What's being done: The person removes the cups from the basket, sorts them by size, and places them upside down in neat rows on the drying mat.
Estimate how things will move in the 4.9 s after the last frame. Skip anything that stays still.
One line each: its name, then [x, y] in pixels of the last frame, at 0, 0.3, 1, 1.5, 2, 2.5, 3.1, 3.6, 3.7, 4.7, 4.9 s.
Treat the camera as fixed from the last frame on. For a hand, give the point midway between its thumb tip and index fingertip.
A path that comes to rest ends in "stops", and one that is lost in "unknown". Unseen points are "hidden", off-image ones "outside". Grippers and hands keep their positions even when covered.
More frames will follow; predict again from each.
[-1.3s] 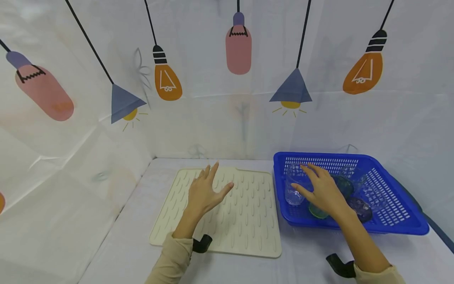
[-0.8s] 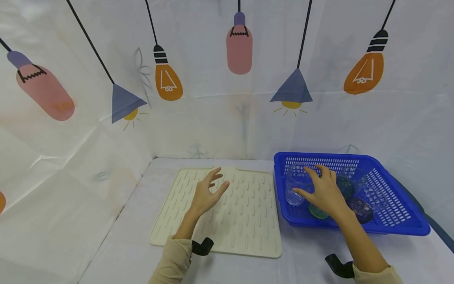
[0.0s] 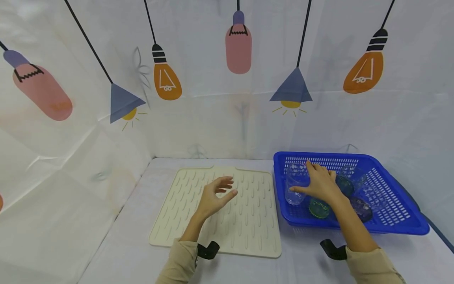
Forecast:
tall clear cup: [297, 185] [296, 185] [295, 176] [288, 174] [269, 177] [261, 180] [257, 181] [255, 181] [253, 179] [254, 174] [256, 174]
left hand: [234, 187] [239, 188] [245, 184] [252, 179] [254, 173] [258, 171] [259, 172] [253, 174] [249, 172] [234, 167] [235, 166]
right hand: [302, 177] [301, 177] [299, 168] [289, 165] [272, 168] [262, 172] [258, 174] [257, 178] [262, 179] [275, 176] [275, 174]

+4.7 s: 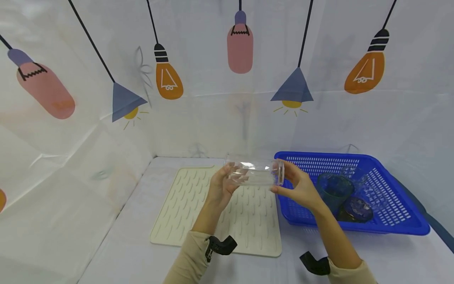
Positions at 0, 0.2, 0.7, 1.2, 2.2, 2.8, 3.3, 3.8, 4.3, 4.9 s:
left hand: [235, 166] [236, 165] [237, 166] [229, 180] [161, 217] [160, 223] stops
right hand: [276, 175] [275, 174] [276, 170] [272, 163] [255, 160] [259, 149] [258, 150] [257, 154] [257, 156] [266, 156]

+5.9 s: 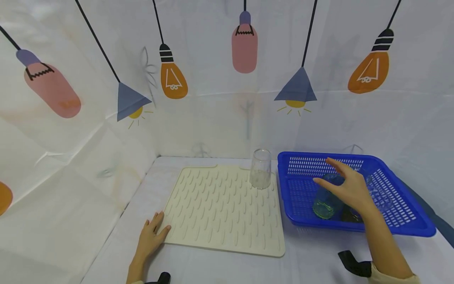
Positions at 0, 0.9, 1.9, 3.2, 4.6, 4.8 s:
tall green cup: [331, 197] [330, 196] [325, 191] [292, 190] [259, 195] [257, 196]
left hand: [164, 223] [164, 223] [164, 223] [218, 198] [260, 189] [261, 191]
right hand: [325, 170] [339, 186] [335, 182] [295, 184] [260, 192] [258, 192]

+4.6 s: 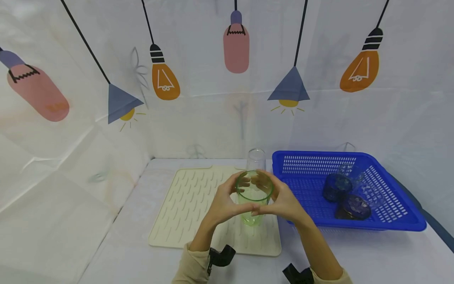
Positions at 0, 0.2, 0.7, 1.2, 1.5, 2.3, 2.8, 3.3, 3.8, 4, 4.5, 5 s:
tall green cup: [253, 196] [251, 196] [251, 194] [251, 197] [250, 195] [251, 186] [253, 185] [253, 185] [257, 186] [256, 185] [259, 183] [252, 170]
left hand: [255, 189] [256, 191] [254, 189] [254, 193] [249, 189] [230, 181] [229, 182] [232, 182] [235, 187] [223, 187] [184, 213] [159, 226]
right hand: [255, 192] [253, 192] [253, 191] [252, 194] [261, 194] [277, 190] [276, 191] [272, 191] [276, 186] [273, 183] [267, 172] [256, 158]

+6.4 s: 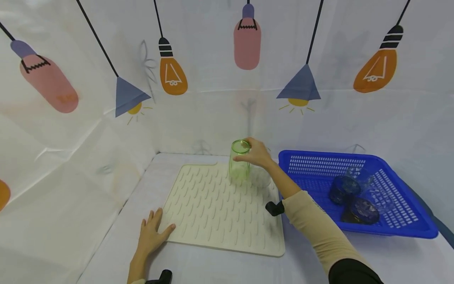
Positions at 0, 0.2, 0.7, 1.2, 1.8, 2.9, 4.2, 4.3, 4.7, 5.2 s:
right hand: [238, 151] [239, 154] [239, 154] [247, 153] [248, 155] [301, 191] [375, 204] [374, 204] [365, 205] [362, 208]

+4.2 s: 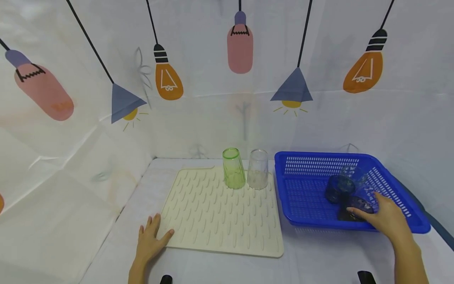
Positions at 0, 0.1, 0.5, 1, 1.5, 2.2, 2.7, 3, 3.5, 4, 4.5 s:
small brown cup: [355, 210] [355, 210] [354, 209] [353, 207] [345, 209] [343, 197] [338, 190] [331, 188] [315, 190] [297, 193] [280, 194]
left hand: [162, 227] [163, 226] [163, 226] [163, 226] [162, 227] [162, 226] [164, 216] [178, 209] [201, 201] [222, 195] [248, 193]
right hand: [369, 201] [368, 201] [360, 202] [357, 206] [351, 211] [349, 196] [343, 186] [336, 184] [317, 186] [299, 190] [280, 192]

